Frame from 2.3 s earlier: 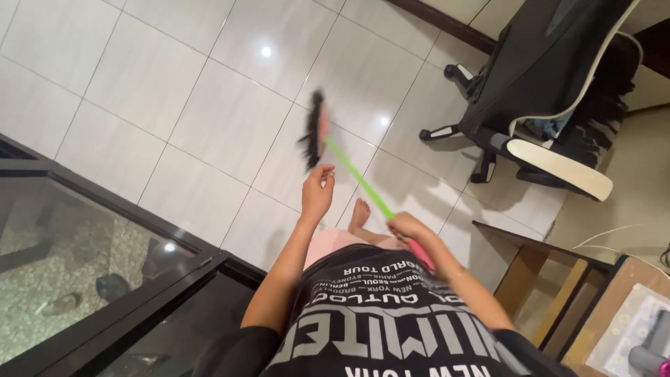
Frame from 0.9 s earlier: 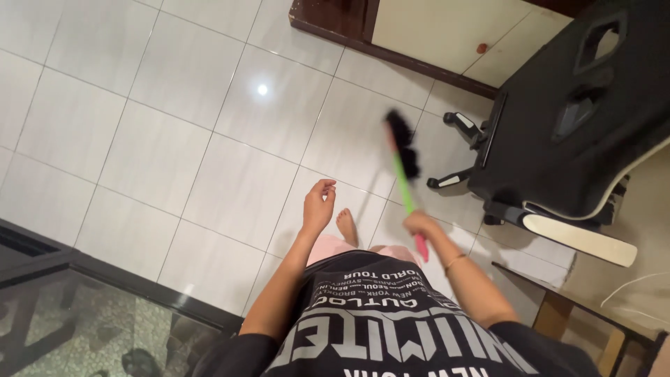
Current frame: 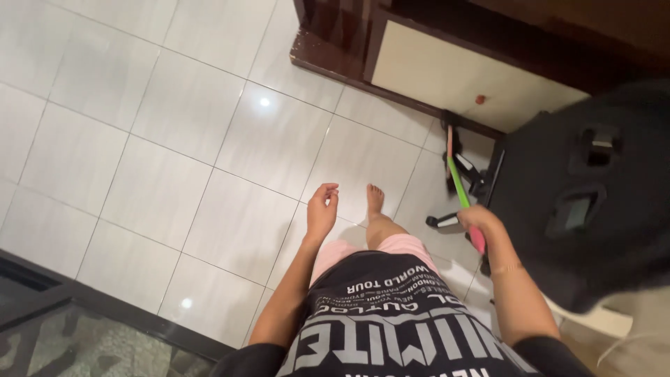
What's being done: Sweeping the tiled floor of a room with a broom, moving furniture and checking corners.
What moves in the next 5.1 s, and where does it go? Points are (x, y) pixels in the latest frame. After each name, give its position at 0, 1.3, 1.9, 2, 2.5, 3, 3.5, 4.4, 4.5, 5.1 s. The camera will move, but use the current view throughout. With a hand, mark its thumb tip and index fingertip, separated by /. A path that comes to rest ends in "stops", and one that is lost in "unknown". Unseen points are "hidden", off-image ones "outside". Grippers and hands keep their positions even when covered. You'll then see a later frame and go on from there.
green-handled broom with black bristles: (456, 178) (363, 137) (384, 141) (366, 144) (357, 150) (420, 174) (450, 189) (437, 257) (426, 262) (398, 302)
black and white office chair: (565, 199) (565, 199) (565, 199) (565, 199) (565, 199) (566, 197) (549, 221) (491, 293) (481, 301) (445, 334)
left hand: (334, 192)/(336, 186) (342, 155)/(341, 148) (359, 141)/(360, 134) (357, 148)/(358, 141) (392, 184)/(399, 181) (427, 183)/(420, 184) (461, 199)/(487, 177) (449, 267)/(488, 247) (433, 270)/(471, 252) (396, 299)/(431, 310)
right hand: (463, 220)/(468, 224) (416, 169)/(419, 169) (422, 187)/(423, 189) (396, 183)/(399, 188) (453, 169)/(450, 168) (641, 234)/outside (618, 303)/(665, 328) outside outside outside

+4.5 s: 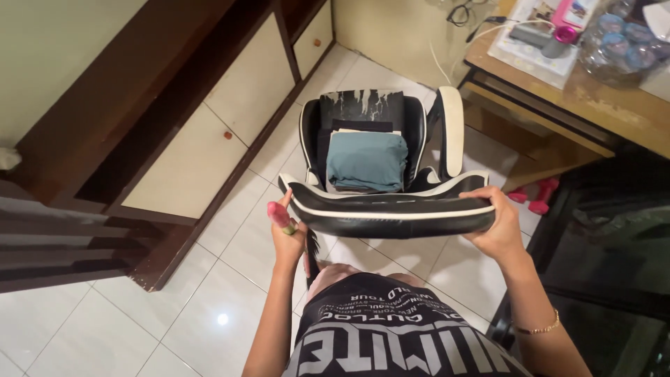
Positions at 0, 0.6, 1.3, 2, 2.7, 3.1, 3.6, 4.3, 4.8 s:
green-handled broom with black bristles: (292, 230) (315, 265) (330, 278) (356, 245) (413, 228) (435, 214) (445, 207) (391, 234) (333, 203)
black and white office chair: (382, 173) (402, 213) (424, 245) (446, 240) (483, 232) (491, 224) (495, 218) (513, 206) (513, 206)
left hand: (301, 226)/(290, 192) (316, 265)/(325, 237) (333, 279)/(345, 258) (361, 251)/(372, 227) (413, 229)/(428, 213) (433, 220)/(450, 199) (445, 209)/(461, 192) (412, 230)/(410, 229) (379, 222)/(374, 210)
right hand: (457, 221)/(472, 196) (495, 285)/(511, 261) (509, 350)/(539, 334) (531, 345)/(574, 346) (604, 335)/(647, 330) (623, 317)/outside (638, 293)/outside (440, 246)/(419, 262) (380, 213)/(371, 223)

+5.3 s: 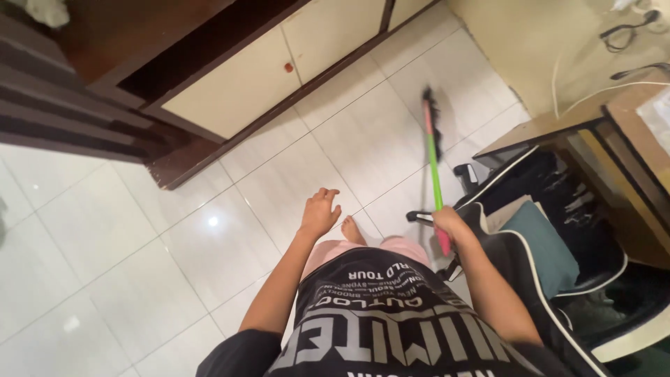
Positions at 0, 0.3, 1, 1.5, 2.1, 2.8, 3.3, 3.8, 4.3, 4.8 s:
green-handled broom with black bristles: (434, 170) (385, 190) (383, 117) (362, 101) (295, 131) (238, 176) (263, 151) (190, 209) (306, 209) (193, 199)
left hand: (338, 207)/(337, 193) (328, 208)/(326, 197) (300, 176)/(297, 168) (311, 132)/(305, 125) (294, 153)/(288, 150) (236, 196)/(230, 194) (226, 221)/(220, 221) (224, 241)/(218, 246) (234, 229)/(231, 237) (265, 227)/(263, 235)
right hand: (433, 217)/(432, 224) (407, 231)/(408, 233) (457, 149)/(466, 146) (403, 112)/(406, 114) (370, 103)/(374, 99) (281, 155)/(280, 149) (306, 123)/(306, 124) (223, 145)/(225, 138) (272, 162)/(274, 161) (190, 148)/(193, 150)

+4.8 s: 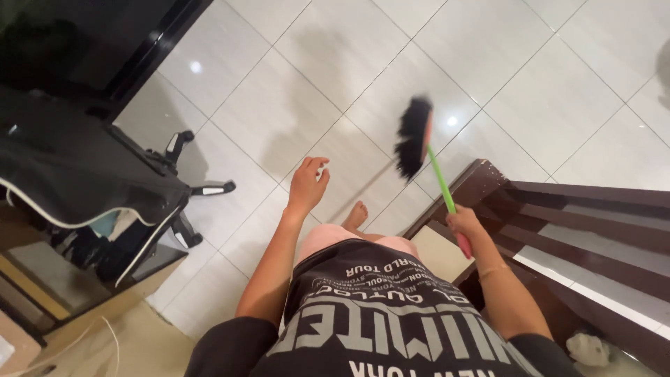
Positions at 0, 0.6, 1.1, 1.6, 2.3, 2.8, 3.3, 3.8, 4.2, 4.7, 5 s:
green-handled broom with black bristles: (434, 168) (324, 214) (393, 138) (263, 154) (345, 92) (202, 87) (315, 37) (224, 14) (167, 53) outside outside
left hand: (327, 170)/(327, 161) (308, 171)/(308, 162) (272, 175)/(271, 166) (224, 140)/(223, 131) (201, 114)/(200, 105) (189, 55)/(189, 45) (178, 3)/outside outside outside outside outside
right hand: (446, 220)/(445, 217) (377, 239)/(368, 229) (417, 178)/(416, 178) (310, 185)/(304, 173) (353, 135)/(355, 136) (248, 116)/(242, 111) (346, 71)/(348, 74) (283, 49)/(279, 45) (204, 64)/(205, 70) outside (259, 11)/(266, 7)

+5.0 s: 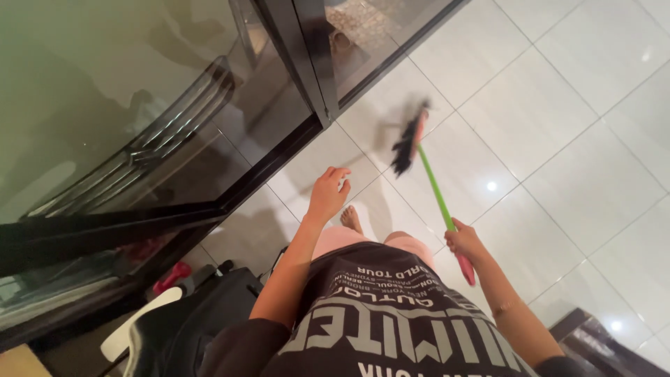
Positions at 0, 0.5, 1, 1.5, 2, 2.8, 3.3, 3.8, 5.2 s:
green-handled broom with black bristles: (432, 181) (376, 151) (371, 159) (454, 189) (380, 133) (425, 108) (497, 105) (464, 86) (486, 21)
left hand: (348, 181)/(349, 173) (344, 179)/(347, 171) (345, 172)/(349, 164) (361, 168)/(365, 160) (373, 149)/(377, 140) (441, 71)/(447, 62) (448, 62)/(453, 52) (457, 38)/(462, 31) outside
right hand: (446, 234)/(446, 221) (393, 186)/(396, 190) (403, 217)/(402, 202) (458, 239)/(454, 238) (401, 186)/(398, 178) (449, 164)/(444, 154) (504, 151)/(504, 155) (476, 150)/(472, 141) (487, 70)/(486, 69)

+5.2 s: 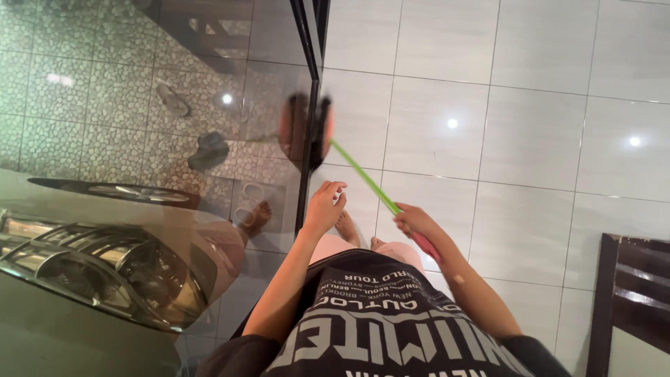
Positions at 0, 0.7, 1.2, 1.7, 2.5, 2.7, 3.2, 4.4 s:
green-handled broom with black bristles: (361, 174) (394, 175) (423, 196) (380, 189) (353, 183) (368, 169) (404, 149) (423, 72)
left hand: (344, 195)/(345, 186) (343, 194)/(344, 185) (347, 184)/(349, 176) (334, 188)/(335, 179) (334, 192)/(336, 183) (336, 184)/(338, 175) (339, 171)/(340, 162) (389, 68)/(390, 60)
right hand: (396, 219)/(392, 204) (426, 238)/(425, 216) (444, 248)/(443, 243) (415, 243)/(411, 228) (393, 225)/(387, 210) (395, 214)/(393, 206) (426, 205)/(426, 188) (453, 123)/(451, 113)

